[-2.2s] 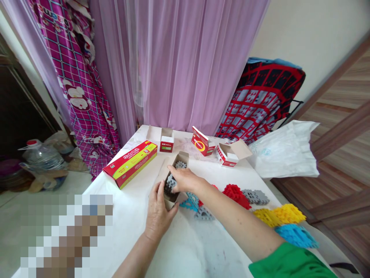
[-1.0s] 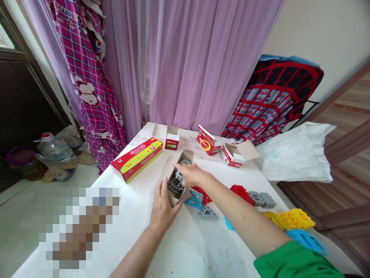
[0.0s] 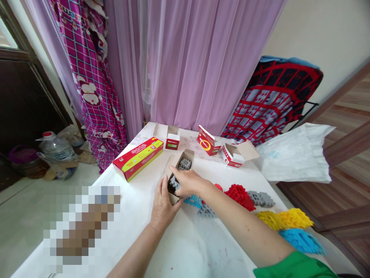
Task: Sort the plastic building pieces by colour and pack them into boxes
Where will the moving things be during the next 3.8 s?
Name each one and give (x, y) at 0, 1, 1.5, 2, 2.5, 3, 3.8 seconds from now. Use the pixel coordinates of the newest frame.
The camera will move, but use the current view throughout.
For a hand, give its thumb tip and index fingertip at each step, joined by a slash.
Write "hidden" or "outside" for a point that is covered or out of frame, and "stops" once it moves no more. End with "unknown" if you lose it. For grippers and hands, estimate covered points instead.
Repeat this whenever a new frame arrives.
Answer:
blue triangular building piece: (194, 202) (194, 202) (194, 202) (191, 200) (200, 189) (184, 172) (181, 174)
right hand: (177, 192)/(168, 167) (176, 187)/(174, 188) (194, 169)/(191, 170) (196, 203)/(193, 198) (207, 191)/(201, 183) (186, 173)/(182, 171) (185, 174)/(181, 171)

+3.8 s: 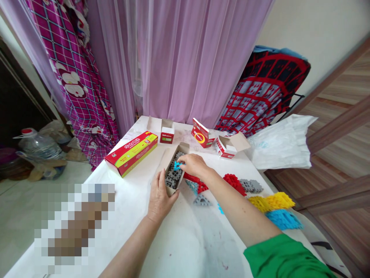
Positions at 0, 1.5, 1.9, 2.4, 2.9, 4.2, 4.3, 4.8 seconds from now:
blue triangular building piece: (177, 166) (191, 185) stops
stack of grey building pieces: (246, 185) (246, 185) (246, 185) (246, 185) (246, 182) (181, 164) (174, 172) (169, 180)
right hand: (181, 166)/(177, 163) (208, 204)/(199, 196) (208, 203)/(198, 197) (210, 211)/(200, 200) (256, 188)/(242, 173) (187, 171)/(177, 157) (180, 177)/(169, 164) (176, 185)/(162, 175)

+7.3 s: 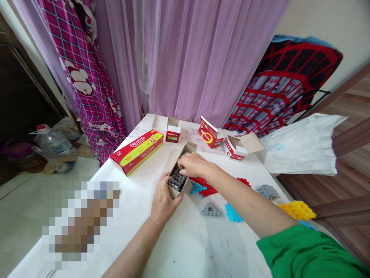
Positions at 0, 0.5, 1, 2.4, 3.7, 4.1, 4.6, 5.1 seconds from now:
blue triangular building piece: (197, 188) (197, 188) (197, 188) (197, 189) (177, 181) (182, 171) (180, 174) (182, 171)
right hand: (182, 173)/(181, 171) (182, 175)/(180, 173) (179, 176)/(178, 167) (206, 190)/(204, 188) (185, 180)/(182, 179) (189, 172)/(186, 171) stops

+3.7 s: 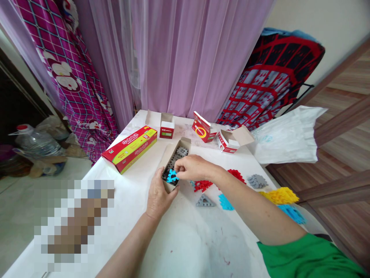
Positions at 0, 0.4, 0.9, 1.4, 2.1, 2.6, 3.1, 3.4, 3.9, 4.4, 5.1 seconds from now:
blue triangular building piece: (172, 176) (177, 166) (175, 168) (177, 166) (174, 179) (175, 178) (177, 166) (175, 175) (175, 174) (176, 175) (164, 169)
left hand: (175, 185)/(163, 167) (175, 185)/(164, 166) (175, 185)/(163, 166) (175, 185)/(163, 167) (175, 185)/(163, 167) (175, 185)/(163, 167) (175, 185)/(164, 167) (175, 185)/(164, 167) (176, 185)/(163, 167) (174, 185)/(163, 166) (160, 183)/(149, 158)
right hand: (180, 174)/(177, 174) (183, 166)/(181, 165) (182, 169)/(179, 168) (183, 167)/(181, 167) (182, 178)/(180, 178) (182, 175)/(180, 174) (183, 166)/(182, 166) (182, 173)/(180, 173) (181, 172)/(180, 172) (183, 176)/(180, 176) (171, 169)/(168, 170)

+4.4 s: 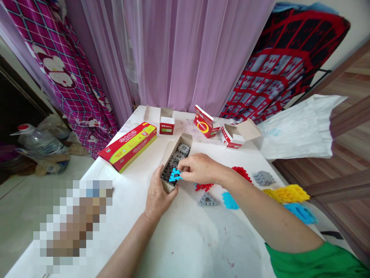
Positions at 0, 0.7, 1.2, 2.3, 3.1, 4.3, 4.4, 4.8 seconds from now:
blue triangular building piece: (175, 175) (161, 169) (169, 163) (168, 164) (154, 173) (170, 163) (171, 162) (201, 158)
left hand: (174, 184)/(162, 165) (160, 183)/(147, 157) (162, 185)/(149, 158) (158, 183)/(150, 161) stops
right hand: (183, 176)/(179, 176) (170, 168)/(167, 169) (174, 165)/(172, 165) (171, 165)/(170, 165) (162, 173)/(160, 174) (171, 169)/(170, 170) (178, 164)/(176, 164) (205, 160)/(204, 162)

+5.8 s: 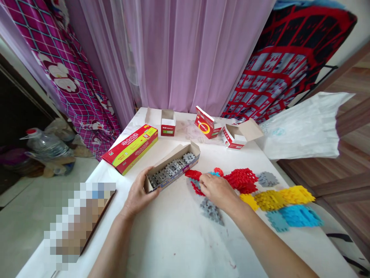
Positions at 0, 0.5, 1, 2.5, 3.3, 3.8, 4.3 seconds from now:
red triangular building piece: (197, 188) (191, 188) (185, 185) (143, 181) (143, 181) (157, 175) (159, 169)
right hand: (202, 184)/(200, 185) (195, 194)/(190, 186) (194, 190)/(190, 189) (157, 178)/(157, 176) (155, 179)/(156, 174) (171, 170)/(171, 170) (172, 167)/(173, 165)

